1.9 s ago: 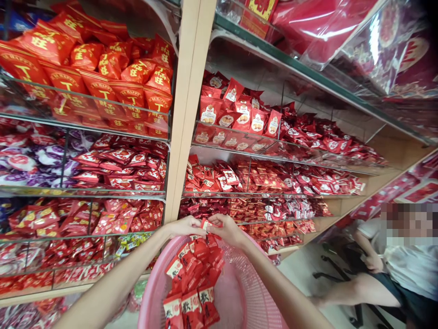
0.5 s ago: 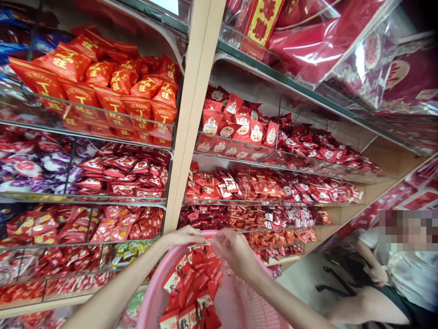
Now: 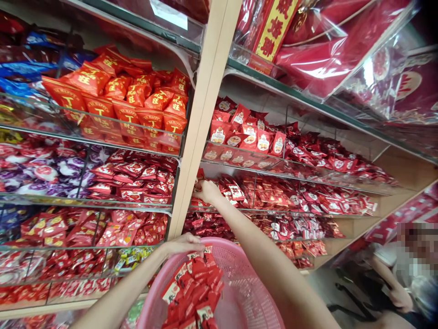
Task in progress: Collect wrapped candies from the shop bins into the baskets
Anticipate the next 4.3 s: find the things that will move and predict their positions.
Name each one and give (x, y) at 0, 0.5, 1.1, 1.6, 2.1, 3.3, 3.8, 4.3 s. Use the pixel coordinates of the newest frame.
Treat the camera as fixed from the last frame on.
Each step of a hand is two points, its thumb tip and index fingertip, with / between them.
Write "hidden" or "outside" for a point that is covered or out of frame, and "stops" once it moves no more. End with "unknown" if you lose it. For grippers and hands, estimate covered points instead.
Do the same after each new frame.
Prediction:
pink plastic basket: (211, 300) (213, 296) (211, 312) (216, 321) (215, 317) (211, 305) (213, 300) (212, 300)
red candy packet with cream top: hidden (201, 186) (211, 250) outside outside outside hidden hidden
right hand: (194, 193)/(199, 190) (201, 186)/(203, 187) (219, 244)/(217, 247) (190, 327)/(193, 311) (182, 325)/(183, 315) (193, 272)/(193, 252) (204, 215)/(212, 208) (216, 189)/(212, 188)

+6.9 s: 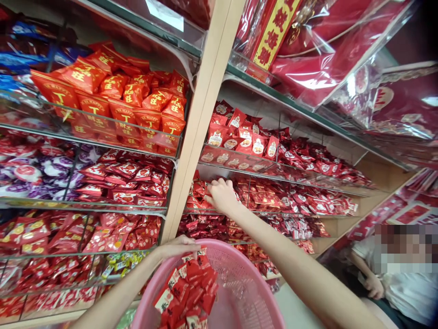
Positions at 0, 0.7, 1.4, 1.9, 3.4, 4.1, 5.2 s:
pink plastic basket: (208, 300) (208, 300) (209, 321) (208, 326) hidden (203, 301) (204, 298)
red candy packet with cream top: hidden hidden (213, 212) (213, 315) hidden hidden hidden
right hand: (204, 199)/(208, 196) (199, 206)/(207, 191) (224, 206)/(225, 209) (211, 294)/(211, 297) (195, 214)/(191, 213) (198, 188)/(198, 188) (201, 180)/(200, 183)

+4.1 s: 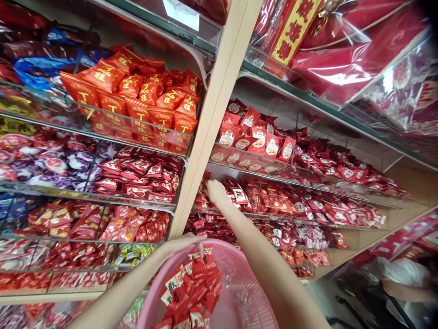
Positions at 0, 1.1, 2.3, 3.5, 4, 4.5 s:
pink plastic basket: (208, 300) (209, 296) (212, 311) (213, 320) (214, 325) outside
red candy packet with cream top: hidden hidden (209, 243) (207, 270) (189, 278) (190, 278)
left hand: (205, 234)/(204, 258) (206, 234)/(204, 259) (206, 256)/(207, 255) (204, 231)/(210, 251) (202, 231)/(210, 253) (205, 233)/(211, 257)
right hand: (208, 187)/(207, 187) (210, 179)/(209, 181) (221, 247)/(221, 249) (216, 268)/(214, 262) (189, 273)/(195, 275) (197, 279)/(200, 274)

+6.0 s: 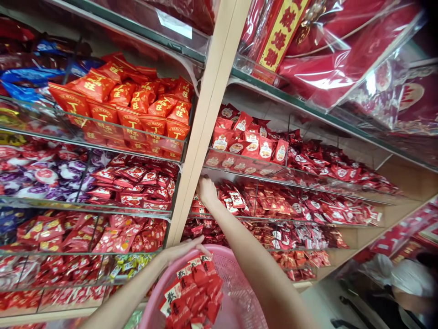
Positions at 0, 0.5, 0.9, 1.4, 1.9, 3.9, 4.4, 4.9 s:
pink plastic basket: (204, 302) (208, 307) (213, 318) (213, 321) outside outside stops
red candy packet with cream top: hidden (209, 193) (214, 254) (212, 256) (213, 254) (209, 265) stops
left hand: (201, 236)/(210, 256) (203, 238)/(211, 254) (205, 240)/(211, 258) (207, 251)/(205, 262) (207, 250)/(208, 260) (205, 245)/(210, 259) stops
right hand: (200, 182)/(198, 181) (220, 194)/(219, 199) (224, 251)/(228, 260) (222, 246)/(223, 255) (219, 252)/(218, 255) unknown

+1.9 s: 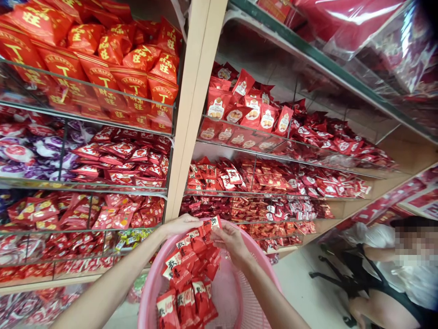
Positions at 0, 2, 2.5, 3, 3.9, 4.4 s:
red candy packet with cream top: hidden hidden hidden (204, 300) (214, 294) (188, 304)
red candy packet with cream top: (209, 227) (205, 236) stops

